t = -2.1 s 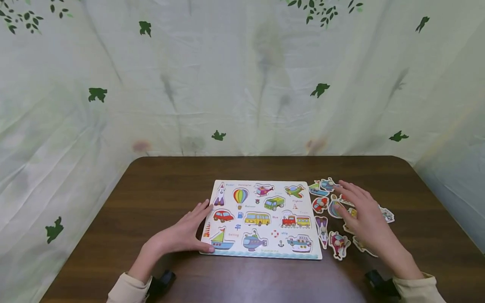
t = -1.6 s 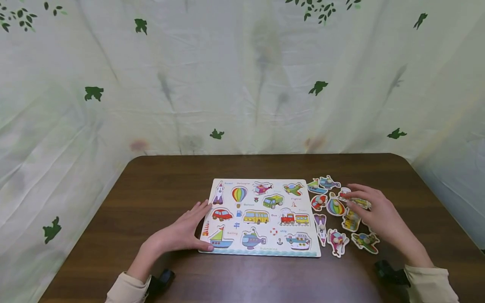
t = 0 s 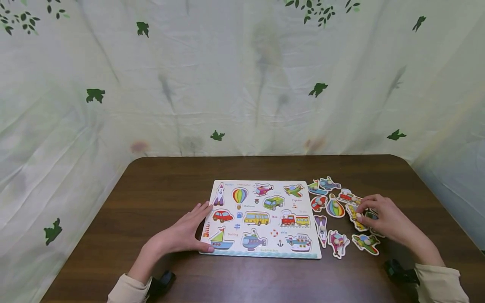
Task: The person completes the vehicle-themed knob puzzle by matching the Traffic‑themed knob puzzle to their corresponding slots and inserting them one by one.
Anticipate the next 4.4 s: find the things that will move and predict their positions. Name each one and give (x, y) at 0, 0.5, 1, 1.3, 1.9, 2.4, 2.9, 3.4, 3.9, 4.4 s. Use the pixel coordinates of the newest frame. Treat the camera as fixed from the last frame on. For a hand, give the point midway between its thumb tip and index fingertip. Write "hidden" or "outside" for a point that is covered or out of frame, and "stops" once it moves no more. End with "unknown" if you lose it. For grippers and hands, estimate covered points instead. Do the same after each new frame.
yellow bus puzzle piece: (357, 216) (351, 215) (335, 210) (325, 211) (298, 220) (280, 218) (262, 217) (256, 219) stops
right hand: (349, 218) (345, 215) (329, 211) (318, 213) (293, 219) (274, 218) (258, 217) (250, 218) stops

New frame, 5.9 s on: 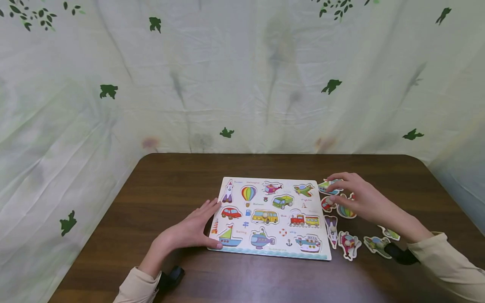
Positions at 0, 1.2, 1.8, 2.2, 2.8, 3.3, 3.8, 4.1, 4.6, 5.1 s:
red train puzzle piece: (365, 201) (365, 201) (365, 201) (365, 199) (366, 198) (355, 201) (349, 205) (343, 207) (332, 210) (322, 217)
right hand: (321, 198) (355, 198) (356, 201) (358, 201) (359, 200) (348, 205) (342, 209) (337, 211) (326, 213) (317, 218)

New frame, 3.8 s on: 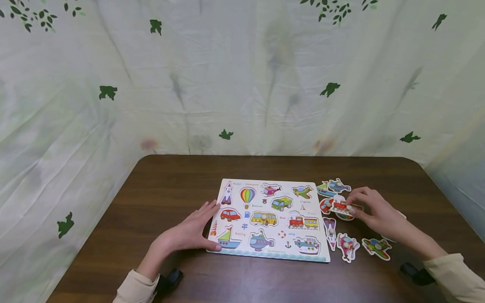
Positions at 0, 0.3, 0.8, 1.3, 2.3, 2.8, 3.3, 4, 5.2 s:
red train puzzle piece: (347, 207) (341, 209) (330, 212) (321, 219) (303, 221) stops
right hand: (340, 211) (335, 212) (324, 215) (316, 220) (297, 223) (294, 224) (297, 222) (322, 198) (332, 185)

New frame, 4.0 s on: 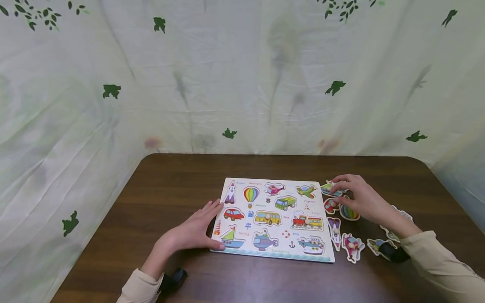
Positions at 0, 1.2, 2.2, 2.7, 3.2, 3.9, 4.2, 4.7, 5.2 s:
blue submarine puzzle piece: hidden (342, 186) (343, 186) (340, 189) (334, 197) (319, 210) (308, 217) (291, 225) (274, 236)
right hand: (326, 198) (336, 184) (337, 185) (335, 188) (330, 196) (314, 210) (304, 217) (286, 225) (269, 235)

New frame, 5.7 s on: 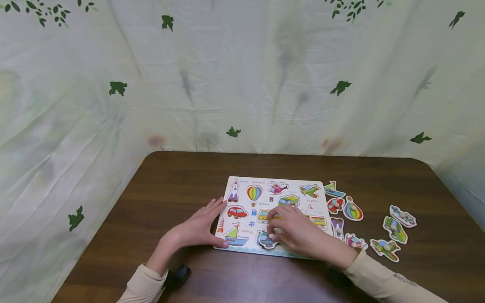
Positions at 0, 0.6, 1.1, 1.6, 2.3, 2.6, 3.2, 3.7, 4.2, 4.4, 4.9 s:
right hand: (264, 237) (260, 238) (260, 237) (266, 234) (294, 218) (308, 213) (331, 207) (345, 202) (347, 208) stops

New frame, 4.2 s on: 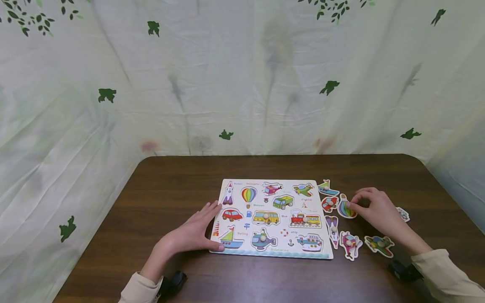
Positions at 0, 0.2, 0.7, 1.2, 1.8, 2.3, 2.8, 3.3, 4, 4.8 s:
rainbow hot-air balloon puzzle piece: (346, 207) (346, 207) (347, 206) (352, 206) (354, 201) (353, 197) (340, 195) (321, 195) (295, 197) (271, 196)
right hand: (341, 206) (339, 207) (340, 208) (345, 205) (348, 201) (346, 199) (334, 197) (314, 198) (288, 199) (265, 197)

